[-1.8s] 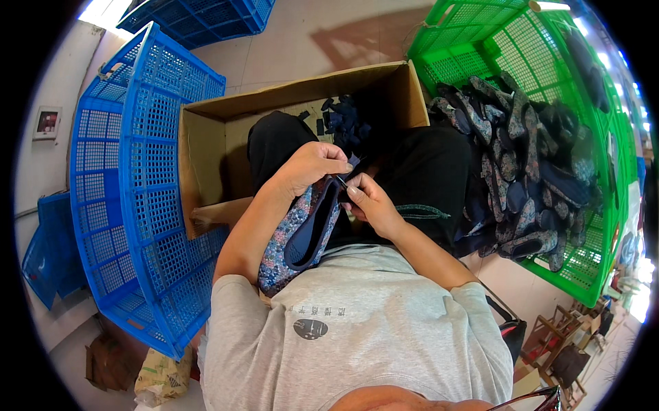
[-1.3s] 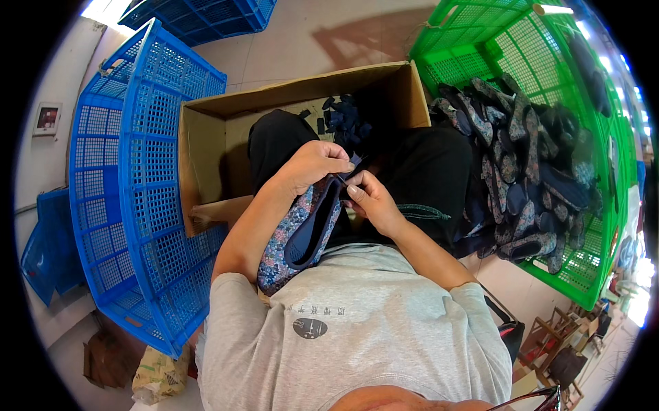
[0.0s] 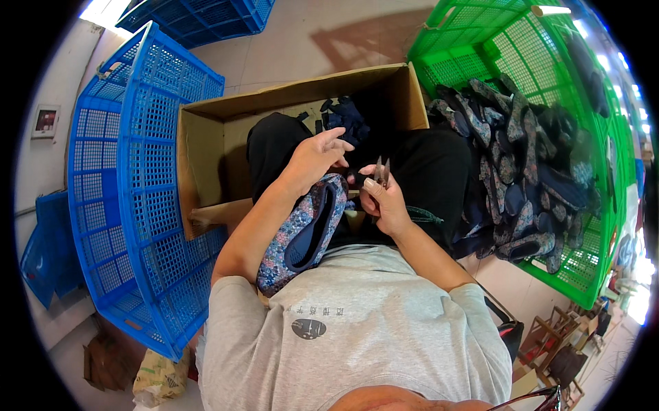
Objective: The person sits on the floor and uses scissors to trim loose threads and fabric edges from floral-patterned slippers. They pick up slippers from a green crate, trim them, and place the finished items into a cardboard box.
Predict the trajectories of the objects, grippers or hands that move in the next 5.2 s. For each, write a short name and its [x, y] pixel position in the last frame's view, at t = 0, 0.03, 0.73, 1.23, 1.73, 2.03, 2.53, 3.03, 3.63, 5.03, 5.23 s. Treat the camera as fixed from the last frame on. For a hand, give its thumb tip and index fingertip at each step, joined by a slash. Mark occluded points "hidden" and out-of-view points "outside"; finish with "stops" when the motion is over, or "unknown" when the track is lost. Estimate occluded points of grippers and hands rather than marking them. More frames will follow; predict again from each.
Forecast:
navy and floral fabric slipper: [304, 232] [304, 232] [306, 239] [307, 238] [317, 236] [336, 196] [339, 205] [330, 220] [317, 223] [297, 211] [309, 209]
small black thread scissors: [381, 175] [383, 174] [363, 170] [355, 191] [359, 172] [374, 119] [367, 147] [360, 170] [348, 171] [381, 175] [381, 176]
left hand: [343, 153]/[346, 133] [344, 156]/[348, 133] [348, 173]/[346, 164] [330, 182]/[334, 165] [334, 191]/[341, 164] [343, 139]/[348, 112] [325, 160]/[336, 143] [325, 190]/[333, 187] [298, 193]/[322, 189] [221, 192]/[222, 194] [274, 203]/[278, 197]
right hand: [368, 179]/[364, 175] [369, 179]/[366, 174] [349, 184]/[347, 177] [352, 208]/[352, 181] [349, 188]/[350, 163] [371, 139]/[372, 116] [366, 159]/[361, 145] [347, 189]/[337, 182] [333, 184]/[323, 185] [357, 190]/[357, 178] [356, 190]/[355, 177]

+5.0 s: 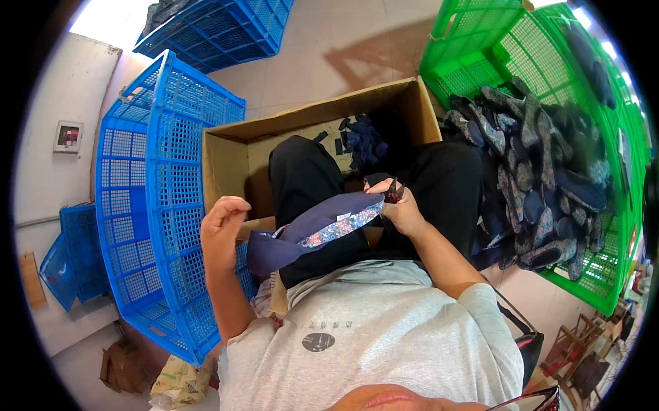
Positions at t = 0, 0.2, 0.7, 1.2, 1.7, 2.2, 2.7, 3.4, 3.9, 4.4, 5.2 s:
navy and floral fabric slipper: [314, 228] [326, 226] [344, 207] [289, 218] [297, 220] [309, 221] [311, 220] [314, 219] [386, 172] [400, 178] [334, 199]
small black thread scissors: [393, 191] [393, 193] [392, 192] [390, 185] [381, 187] [349, 188] [347, 186] [354, 183] hidden hidden hidden
left hand: [242, 212]/[244, 213] [289, 222]/[292, 216] [338, 218]/[350, 193] [285, 165]/[303, 169] [289, 166]/[306, 167] [292, 168]/[307, 168] [297, 170]/[310, 167] [300, 169]/[313, 168] [352, 150]/[352, 135] [386, 165]/[391, 167] [307, 204]/[302, 201]
right hand: [371, 207]/[370, 195] [370, 207]/[368, 195] [371, 202]/[367, 190] [374, 188]/[367, 183] [367, 192]/[362, 184] [347, 198]/[347, 180] [345, 196]/[346, 181] [357, 185]/[354, 175] [425, 146]/[430, 138] [417, 191]/[432, 175] [324, 223]/[331, 208]

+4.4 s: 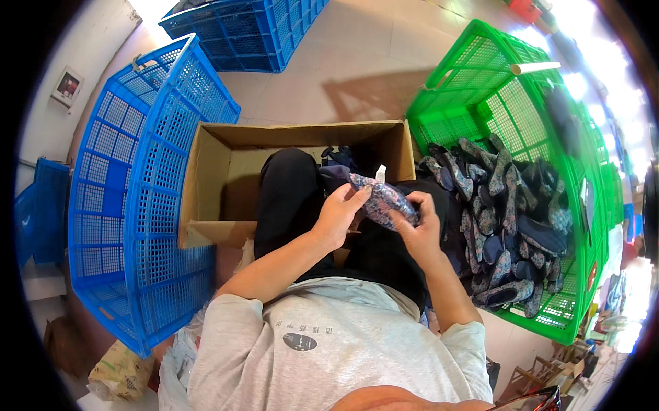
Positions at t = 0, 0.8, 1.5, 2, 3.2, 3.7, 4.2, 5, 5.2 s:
navy and floral fabric slipper: [377, 199] [315, 209] [312, 200] [312, 201] [294, 201] [307, 201] [294, 201] [296, 196] [286, 202]
small black thread scissors: hidden hidden [329, 161] [334, 164] [328, 190] [333, 194] [320, 210] [333, 211] [338, 209]
left hand: [366, 187]/[370, 190] [290, 209]/[285, 205] [307, 218]/[301, 212] [311, 221]/[298, 214] [301, 222]/[293, 199] [304, 218]/[299, 199] [286, 179]/[282, 176] [272, 182]/[274, 171] [236, 170]/[242, 157]
right hand: [391, 212]/[406, 200] [302, 228]/[311, 216] [309, 181]/[318, 177] [311, 181]/[320, 179] [308, 204]/[316, 204] [323, 206]/[331, 199] [312, 219]/[321, 215] [318, 219]/[327, 220] [321, 218]/[328, 218]

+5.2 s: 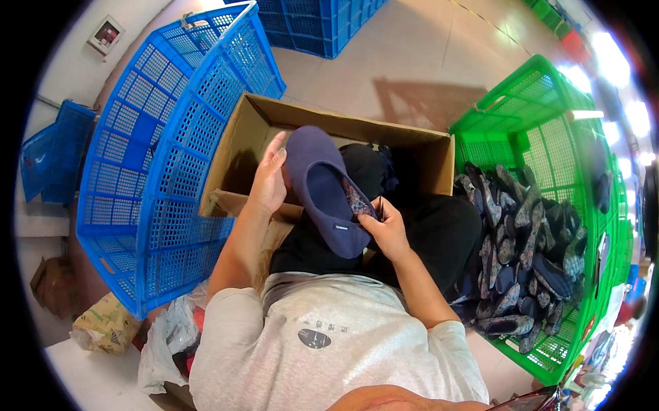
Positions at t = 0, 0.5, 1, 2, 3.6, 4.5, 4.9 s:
navy and floral fabric slipper: [327, 192] [335, 203] [337, 205] [280, 106] hidden hidden hidden
navy and floral fabric slipper: hidden hidden hidden hidden [486, 261] [501, 243] [430, 164]
small black thread scissors: [379, 211] [390, 216] [396, 237] hidden hidden hidden [471, 231]
left hand: [282, 148]/[289, 136] [308, 154]/[314, 133] [306, 148]/[305, 142] [225, 140]/[211, 123] [374, 178]/[376, 168] [368, 190]/[374, 180] [385, 202]/[383, 164]
right hand: [360, 216]/[367, 217] [379, 216]/[385, 212] [381, 245]/[380, 236] [484, 195]/[478, 190] [487, 281]/[482, 283] [487, 287]/[482, 289] [462, 233]/[460, 207]

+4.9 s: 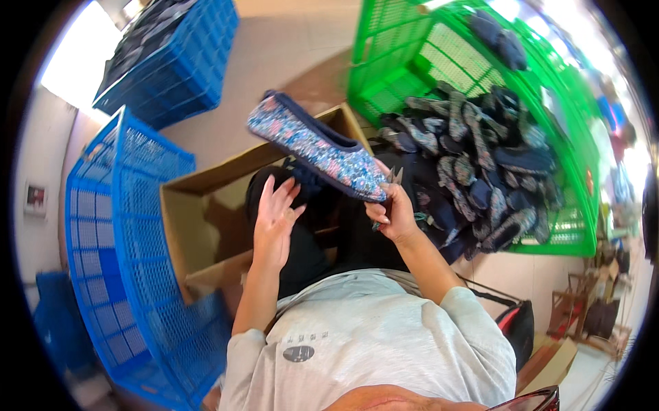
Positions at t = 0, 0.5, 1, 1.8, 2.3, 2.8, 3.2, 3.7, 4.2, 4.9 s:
navy and floral fabric slipper: [317, 149] [260, 209] [259, 207] [287, 241] [285, 266] [281, 269] stops
small black thread scissors: [395, 178] [329, 246] [331, 226] [340, 208] [333, 212] [329, 221] [325, 220] [334, 225] [321, 229] [312, 221]
left hand: [289, 210]/[276, 178] [241, 205]/[240, 193] [244, 201]/[240, 191] [308, 267]/[317, 243] [306, 230]/[308, 210] [312, 233]/[310, 226] [309, 222]/[308, 219] [309, 205]/[306, 206] stops
right hand: [386, 186]/[373, 164] [323, 216]/[306, 231] [324, 216]/[317, 234] [326, 211]/[320, 210] [320, 219]/[318, 219] [315, 227]/[313, 225] [313, 226]/[310, 228] [343, 214]/[329, 219] [327, 226]/[325, 233] [317, 221]/[315, 228]

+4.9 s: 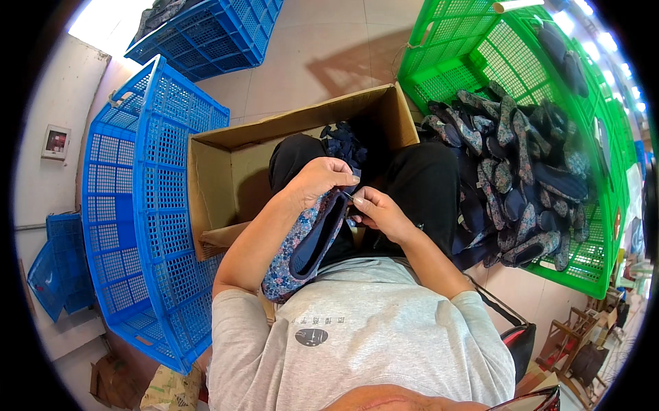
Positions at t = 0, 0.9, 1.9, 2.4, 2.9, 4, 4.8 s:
navy and floral fabric slipper: [307, 241] [308, 242] [308, 240] [308, 243] [310, 242] [329, 238] [343, 236]
small black thread scissors: [350, 197] [351, 196] [350, 194] [351, 193] [359, 182] [352, 200] [368, 196]
left hand: [355, 180]/[351, 181] [359, 181]/[355, 183] [358, 179]/[355, 182] [358, 173]/[355, 178] [330, 180]/[332, 168] [334, 206]/[329, 205] [353, 206]/[352, 202]
right hand: [355, 199]/[352, 205] [356, 197]/[354, 202] [354, 196]/[354, 204] [355, 195]/[358, 203] [364, 184]/[359, 192] [356, 204]/[348, 202] [373, 195]/[369, 197]

